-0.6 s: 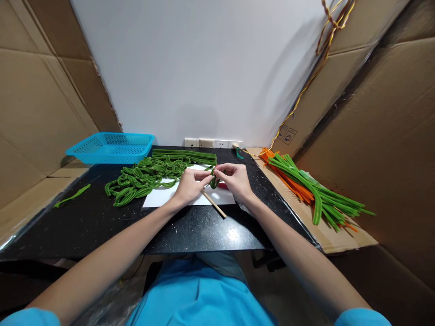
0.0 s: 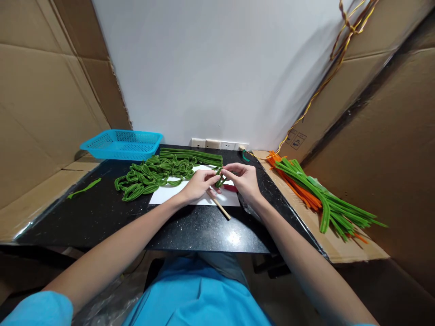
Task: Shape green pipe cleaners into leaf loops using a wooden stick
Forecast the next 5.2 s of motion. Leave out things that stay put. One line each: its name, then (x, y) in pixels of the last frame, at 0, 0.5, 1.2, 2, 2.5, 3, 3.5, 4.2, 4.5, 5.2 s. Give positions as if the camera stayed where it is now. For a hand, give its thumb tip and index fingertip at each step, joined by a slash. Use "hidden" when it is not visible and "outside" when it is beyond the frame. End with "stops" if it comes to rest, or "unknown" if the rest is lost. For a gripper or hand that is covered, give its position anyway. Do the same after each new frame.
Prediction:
left hand: (226, 177)/(221, 183) (217, 167)/(215, 178) (220, 170)/(216, 181) (219, 174)/(216, 183) (221, 173)/(215, 183) (222, 172)/(216, 182) (223, 173)/(217, 180) (222, 170)/(215, 178) stops
right hand: (221, 170)/(222, 171) (218, 175)/(221, 168) (219, 174)/(220, 171) (217, 174)/(218, 174) (219, 174)/(217, 170) (219, 175)/(218, 173) (219, 174)/(220, 173) (219, 173)/(219, 173) (221, 172)/(223, 173) (221, 175)/(228, 181)

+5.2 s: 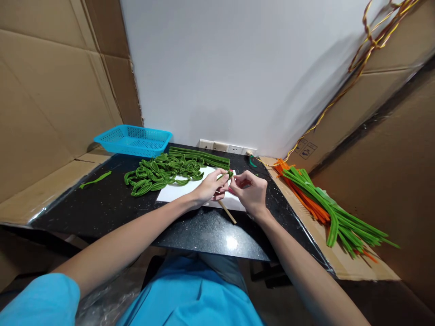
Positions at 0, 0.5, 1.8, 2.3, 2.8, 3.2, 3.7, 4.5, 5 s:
left hand: (234, 173)/(229, 179) (233, 173)/(225, 179) (230, 173)/(223, 178) (223, 173)/(221, 176) (229, 174)/(222, 180) (232, 175)/(223, 181) (229, 171)/(224, 180) (232, 175)/(224, 177) (232, 174)/(225, 178)
right hand: (231, 178)/(237, 185) (230, 179)/(235, 184) (229, 177)/(226, 176) (227, 177)/(225, 178) (226, 179)/(227, 181) (228, 179)/(228, 183) (230, 177)/(225, 167) (228, 177)/(228, 176) (230, 179)/(228, 180)

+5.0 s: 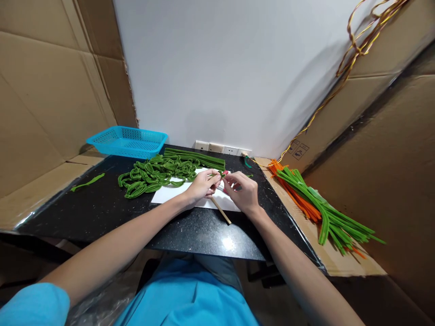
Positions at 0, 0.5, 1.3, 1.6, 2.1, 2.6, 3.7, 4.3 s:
green pipe cleaner leaf loop: (220, 175) (220, 177) (210, 181) (213, 183) (213, 186) (210, 181) stops
left hand: (226, 175)/(220, 179) (223, 180)/(217, 182) stops
right hand: (225, 180)/(223, 181) (226, 181)/(218, 175) (222, 183)/(218, 186) (221, 181)/(224, 190) (221, 187)/(217, 185) (220, 176)/(225, 186) (221, 182)/(224, 192) (219, 179)/(225, 191)

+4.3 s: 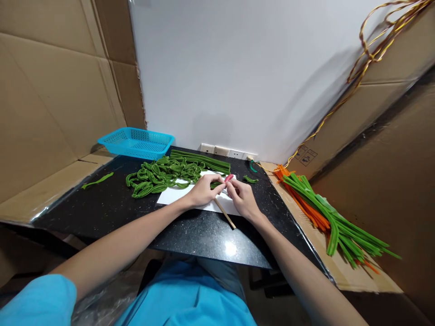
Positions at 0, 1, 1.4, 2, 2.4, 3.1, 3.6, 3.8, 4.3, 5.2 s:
green pipe cleaner leaf loop: (216, 185) (218, 184) (219, 184) (223, 187) (228, 187) (225, 181) stops
left hand: (227, 186)/(224, 190) (225, 189)/(225, 192) (232, 182)/(227, 193) (233, 189)/(227, 197) (231, 192)/(220, 200) (233, 189)/(225, 190) (232, 189)/(222, 189) stops
right hand: (225, 182)/(230, 194) (227, 182)/(231, 195) (232, 180)/(237, 193) (228, 180)/(237, 196) (231, 181)/(242, 194) (225, 183)/(225, 185) (223, 186)/(225, 182) (223, 187)/(226, 183) (222, 187)/(225, 184) (223, 186)/(225, 187)

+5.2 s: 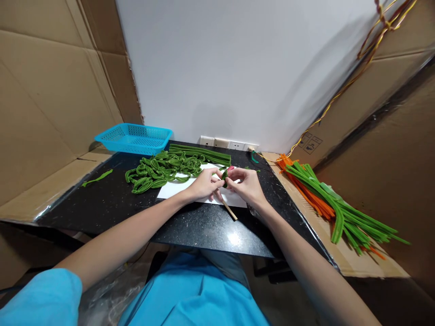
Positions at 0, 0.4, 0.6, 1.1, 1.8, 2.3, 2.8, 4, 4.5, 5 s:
left hand: (233, 183)/(223, 181) (232, 180)/(223, 179) (232, 179)/(225, 181) (233, 179)/(226, 181) (231, 185)/(225, 186) (227, 182)/(223, 179) (228, 180)/(223, 176) (225, 178)/(219, 175) (229, 179)/(223, 178) (231, 176)/(224, 180)

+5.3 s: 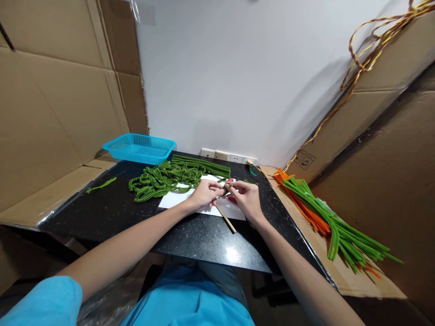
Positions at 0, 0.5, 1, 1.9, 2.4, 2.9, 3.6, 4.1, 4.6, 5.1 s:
green pipe cleaner leaf loop: (226, 189) (223, 184) (223, 189) (224, 193) (224, 193) (220, 187) (227, 187) (222, 191) (219, 197) (226, 191)
left hand: (231, 191)/(225, 192) (223, 186)/(220, 186) (225, 191)/(222, 193) (228, 190)/(225, 193) (226, 191)/(223, 194) (224, 179)/(225, 186) (232, 183)/(227, 192) (228, 188)/(225, 193) (230, 204)/(228, 206) (231, 189)/(227, 194)
right hand: (226, 185)/(225, 186) (226, 188)/(223, 178) (226, 189)/(223, 185) (226, 186)/(224, 181) (226, 186)/(225, 187) (229, 185)/(224, 185) (231, 183)/(227, 185) (229, 185)/(232, 195) (230, 197)/(236, 206) (232, 189)/(229, 193)

